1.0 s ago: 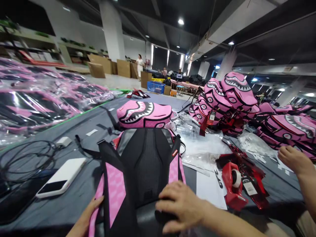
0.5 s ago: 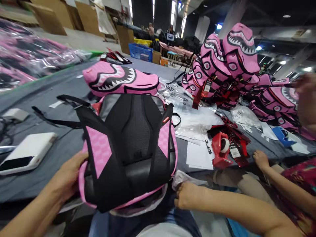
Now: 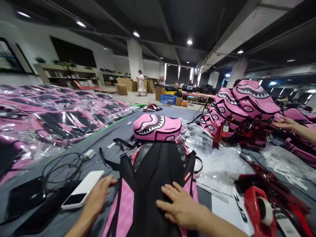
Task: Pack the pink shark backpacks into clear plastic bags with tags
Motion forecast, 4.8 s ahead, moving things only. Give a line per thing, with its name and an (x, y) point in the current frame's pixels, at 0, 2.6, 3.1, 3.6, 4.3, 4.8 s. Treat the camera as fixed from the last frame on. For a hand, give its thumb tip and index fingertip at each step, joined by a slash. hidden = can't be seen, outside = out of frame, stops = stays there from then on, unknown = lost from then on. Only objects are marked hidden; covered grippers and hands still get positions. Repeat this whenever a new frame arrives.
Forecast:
pink and black shark backpack: (156, 191) (161, 167) (151, 175) (148, 178) (148, 193) (148, 189)
left hand: (113, 177)/(116, 179) (171, 157)/(170, 154) (178, 160)/(181, 153) (182, 160)/(184, 160) (176, 211)/(178, 205) unknown
right hand: (163, 218)/(157, 200) (202, 157)/(202, 166) (183, 147)/(185, 148) (186, 170)/(189, 169) (168, 141)/(172, 138) (162, 155)/(167, 144)

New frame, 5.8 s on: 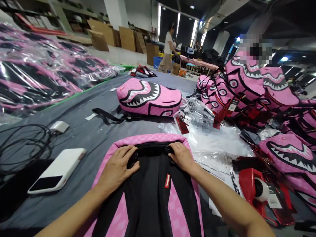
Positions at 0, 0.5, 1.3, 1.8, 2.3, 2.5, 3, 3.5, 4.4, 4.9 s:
pink and black shark backpack: (147, 194) (155, 174) (152, 176) (154, 166) (152, 167) (154, 166) (152, 189) (150, 188) (152, 145) (154, 146)
large clear plastic bag: hidden hidden hidden hidden hidden hidden hidden hidden (212, 137) (203, 128)
left hand: (138, 159)/(138, 149) (148, 134)/(146, 129) (163, 172)/(159, 174) (161, 173)/(161, 173) (153, 159)/(151, 145) (151, 166)/(151, 151) (157, 194)/(153, 171) (165, 214)/(172, 186) (150, 155)/(157, 149) unknown
right hand: (169, 153)/(167, 146) (158, 133)/(165, 129) (153, 151)/(154, 141) (149, 182)/(148, 177) (152, 208)/(151, 202) (147, 203)/(148, 196) (157, 150)/(159, 137) (156, 151)/(159, 138) (194, 127)/(193, 124) (203, 111)/(203, 111)

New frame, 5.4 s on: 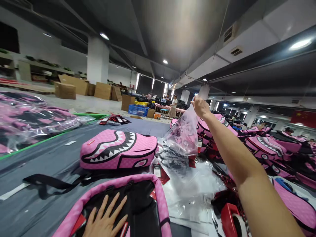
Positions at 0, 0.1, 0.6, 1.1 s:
pink and black shark backpack: (120, 216) (120, 215) outside outside
large clear plastic bag: (184, 135) (187, 140) (161, 191) outside
right hand: (191, 102)/(193, 101) (192, 107)/(195, 106) (205, 173)/(206, 175) outside

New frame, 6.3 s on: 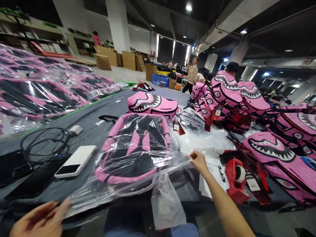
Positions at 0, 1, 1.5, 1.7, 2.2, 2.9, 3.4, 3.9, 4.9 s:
large clear plastic bag: (131, 161) (127, 165) (127, 165) (127, 165) (127, 165) (127, 165) (127, 165) (127, 165) (145, 154)
red and black hang tag with barcode: hidden hidden (167, 214) (172, 213) (158, 215) (177, 210) (178, 201) (170, 210) hidden
small translucent plastic sleeve: (166, 203) (170, 206) (173, 200) (172, 193) (179, 193) (169, 216) (177, 205) (171, 212) (169, 167)
left hand: (72, 203)/(74, 200) (158, 198)/(161, 191) (168, 191)/(163, 186) (172, 188)/(169, 183) (160, 198)/(162, 196) (167, 199)/(170, 200) (172, 220)/(174, 214) (175, 212)/(180, 212) (175, 151)/(178, 150)
right hand: (186, 157)/(188, 161) (178, 196)/(172, 191) (170, 194)/(171, 192) (169, 189)/(173, 188) (178, 188)/(175, 189) (181, 195)/(178, 206) (184, 204)/(186, 207) (182, 231)/(180, 210) (190, 143)/(185, 142)

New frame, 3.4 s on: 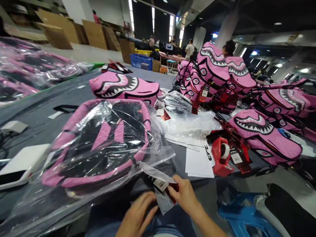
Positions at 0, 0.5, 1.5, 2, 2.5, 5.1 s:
pink and black shark backpack: (101, 142) (101, 142) (101, 142) (110, 137) (116, 133) (126, 136)
large clear plastic bag: (94, 158) (94, 158) (118, 144) (125, 148) (117, 156) (132, 159)
red and black hang tag with barcode: (163, 185) (155, 195) hidden hidden hidden hidden
small translucent plastic sleeve: (162, 190) (157, 197) (148, 154) hidden hidden hidden
left hand: (157, 204)/(160, 197) (159, 197)/(166, 195) (155, 137)/(159, 135) unknown
right hand: (170, 187)/(171, 189) (171, 209)/(167, 192) (171, 126)/(165, 126) (176, 159)/(175, 159) (177, 176)/(184, 184) unknown

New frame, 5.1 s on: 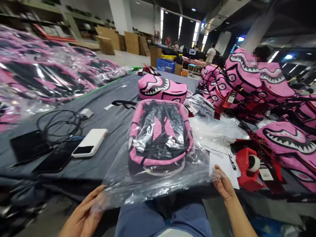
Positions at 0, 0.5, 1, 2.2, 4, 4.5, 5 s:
large clear plastic bag: (158, 155) (156, 149) (158, 146) (161, 145) (160, 142) (159, 140) (158, 138)

